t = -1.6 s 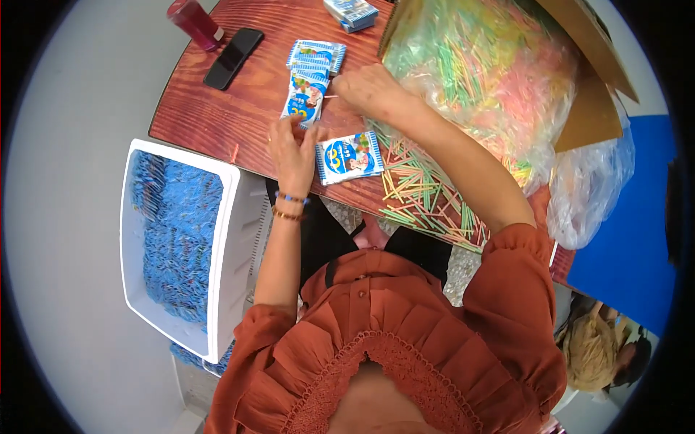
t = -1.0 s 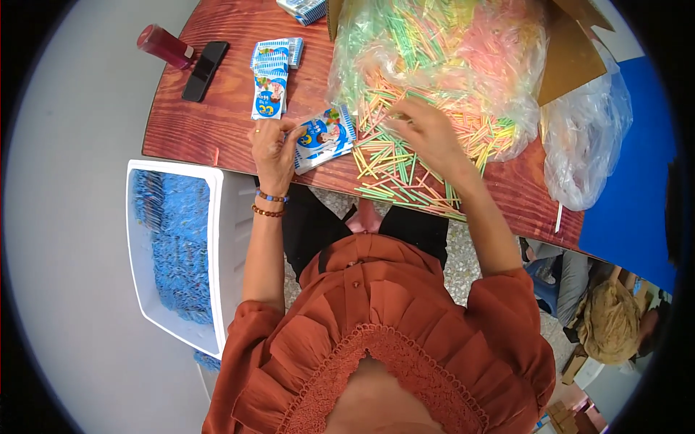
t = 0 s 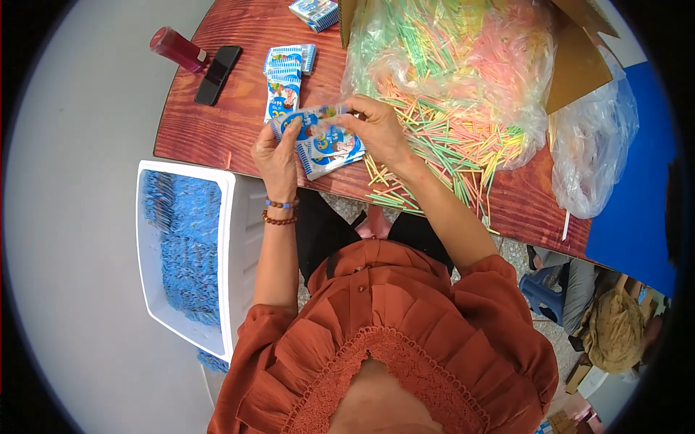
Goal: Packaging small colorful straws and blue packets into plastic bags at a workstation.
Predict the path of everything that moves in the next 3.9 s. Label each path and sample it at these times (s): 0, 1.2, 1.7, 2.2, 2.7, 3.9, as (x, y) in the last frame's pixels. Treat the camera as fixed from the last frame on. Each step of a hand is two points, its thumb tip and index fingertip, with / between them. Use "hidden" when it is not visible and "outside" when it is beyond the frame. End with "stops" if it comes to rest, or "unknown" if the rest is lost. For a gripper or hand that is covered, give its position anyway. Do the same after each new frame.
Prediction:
blue and white candy packet: (309, 120) (355, 158) (363, 157) (359, 154) (366, 149) (358, 121)
bunch of colorful straws: hidden hidden hidden (463, 122) (462, 113) (413, 93)
left hand: (296, 121)/(295, 118) (333, 145)/(345, 143) (338, 145)/(350, 144) (335, 145)/(346, 144) (343, 140)/(352, 138) (334, 117)/(346, 115)
right hand: (337, 117)/(333, 114) (444, 148)/(442, 141) (459, 137)/(456, 124) (464, 127)/(460, 117) (456, 107)/(452, 104) (397, 90)/(385, 68)

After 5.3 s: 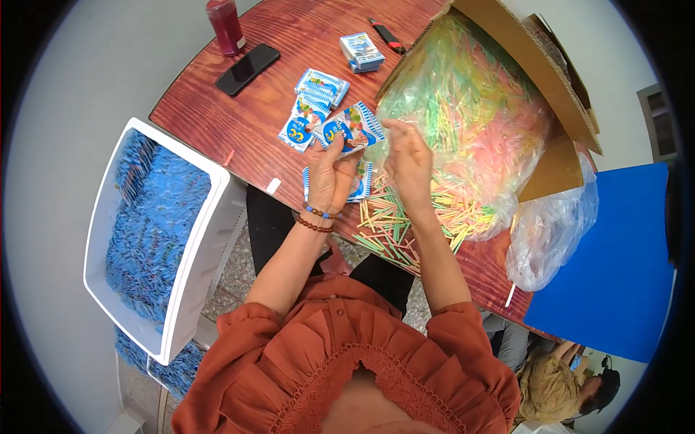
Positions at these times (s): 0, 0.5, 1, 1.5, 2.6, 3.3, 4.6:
blue and white candy packet: (349, 129) (299, 128) stops
blue and white candy packet: (350, 181) (350, 181) (338, 174) (355, 178) (373, 194) (360, 190) (364, 170)
left hand: (335, 137)/(340, 126) (311, 166)/(298, 158) (322, 168)/(308, 161) (335, 163)/(332, 160) (339, 172)/(353, 177) (336, 174)/(348, 175) (341, 157)/(355, 162)
right hand: (393, 131)/(382, 124) (308, 114)/(319, 114) (419, 188)/(426, 189) (363, 180)/(364, 176) (396, 208)/(395, 202) (434, 189)/(433, 180) (408, 151)/(405, 131)

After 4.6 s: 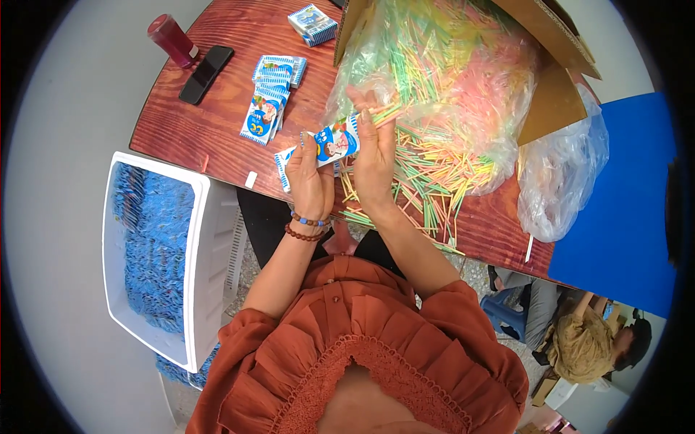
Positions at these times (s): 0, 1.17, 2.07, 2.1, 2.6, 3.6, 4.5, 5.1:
blue and white candy packet: (330, 143) (257, 126) stops
blue and white candy packet: (287, 167) (287, 167) (303, 151) (304, 150) (320, 156) (347, 178) stops
left hand: (305, 136)/(321, 137) (237, 148)/(247, 132) (284, 150)/(277, 154) (283, 150)/(276, 152) (302, 153)/(302, 149) (321, 159)/(333, 160) stops
right hand: (367, 112)/(362, 91) (270, 118)/(263, 121) (330, 129)/(332, 123) (328, 129)/(331, 123) (334, 156)/(329, 149) (371, 202)/(372, 187) (445, 167)/(444, 159) (440, 138)/(434, 136)

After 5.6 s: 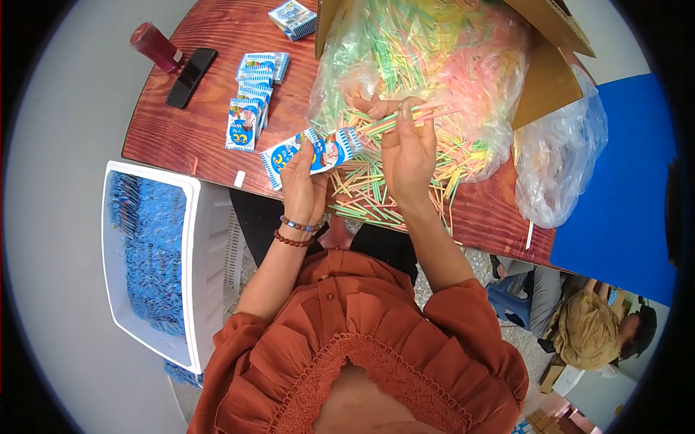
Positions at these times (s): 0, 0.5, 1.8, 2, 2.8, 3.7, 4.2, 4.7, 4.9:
blue and white candy packet: (330, 150) (328, 149) (234, 140) (244, 130) stops
blue and white candy packet: (285, 158) (285, 158) (285, 158) (285, 158) (287, 145) (308, 153) (322, 161) stops
bunch of colorful straws: (400, 118) (380, 120) hidden hidden hidden hidden hidden hidden hidden
left hand: (305, 142)/(320, 143) (300, 139)/(312, 139) (218, 158)/(212, 151) (245, 162)/(233, 157) (266, 148)/(261, 148) (279, 144)/(294, 146) (295, 147)/(310, 149) stops
right hand: (404, 109)/(394, 101) (365, 117)/(356, 95) (245, 123)/(250, 127) (251, 113)/(260, 109) (325, 136)/(326, 126) (339, 144)/(338, 141) (369, 175)/(365, 165) (429, 147)/(425, 132) (432, 142)/(428, 133)

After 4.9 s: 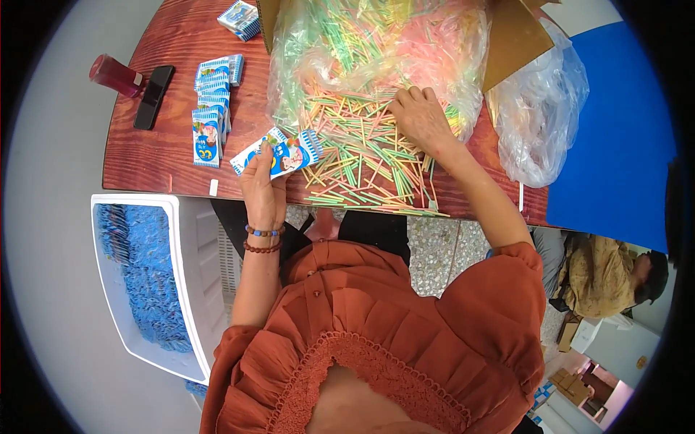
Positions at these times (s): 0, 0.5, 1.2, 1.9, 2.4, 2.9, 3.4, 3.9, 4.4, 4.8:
blue and white candy packet: (290, 154) (293, 155) (298, 140) (298, 135) (283, 125) (213, 142) (204, 149) stops
blue and white candy packet: (250, 157) (250, 157) (250, 157) (250, 157) (250, 157) (250, 157) (250, 157) (250, 153) (250, 152) (286, 152)
bunch of colorful straws: hidden (392, 107) (360, 93) (337, 99) hidden hidden hidden hidden hidden hidden
left hand: (262, 148)/(274, 146) (265, 147)/(276, 144) (272, 137)/(287, 137) (270, 132)/(282, 128) (264, 124)/(277, 109) (210, 153)/(205, 145) (253, 163)/(231, 162) (240, 156)/(229, 160) (246, 148)/(245, 141) (265, 146)/(270, 141)
right hand: (402, 117)/(396, 108) (392, 114)/(388, 103) (367, 78)/(353, 73) (323, 101)/(307, 89) (287, 111)/(284, 76) (226, 129)/(230, 124) (230, 112)/(230, 101) (278, 135)/(282, 120) (280, 142)/(277, 139) (305, 144)/(301, 143)

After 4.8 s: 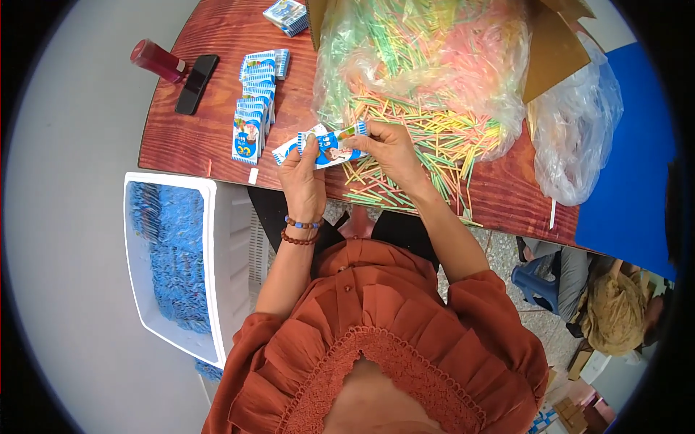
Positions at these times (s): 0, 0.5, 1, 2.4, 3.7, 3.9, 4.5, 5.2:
blue and white candy packet: (332, 146) (349, 146) (358, 149) (353, 142) (346, 129) (345, 123) (309, 116) (237, 145)
bunch of colorful straws: hidden hidden hidden (433, 111) (376, 111) (375, 104) hidden hidden
left hand: (309, 140)/(315, 135) (318, 137)/(332, 139) (326, 140)/(337, 144) (326, 137)/(340, 142) (328, 125)/(345, 123) (329, 121)/(345, 117) (307, 118)/(318, 107) (236, 149)/(244, 134)
right hand: (350, 141)/(345, 140) (366, 158)/(360, 142) (459, 131)/(458, 115) (435, 98)/(428, 97) (388, 91)/(368, 86) (390, 85)/(363, 80) (343, 113)/(337, 97) (274, 121)/(270, 123)

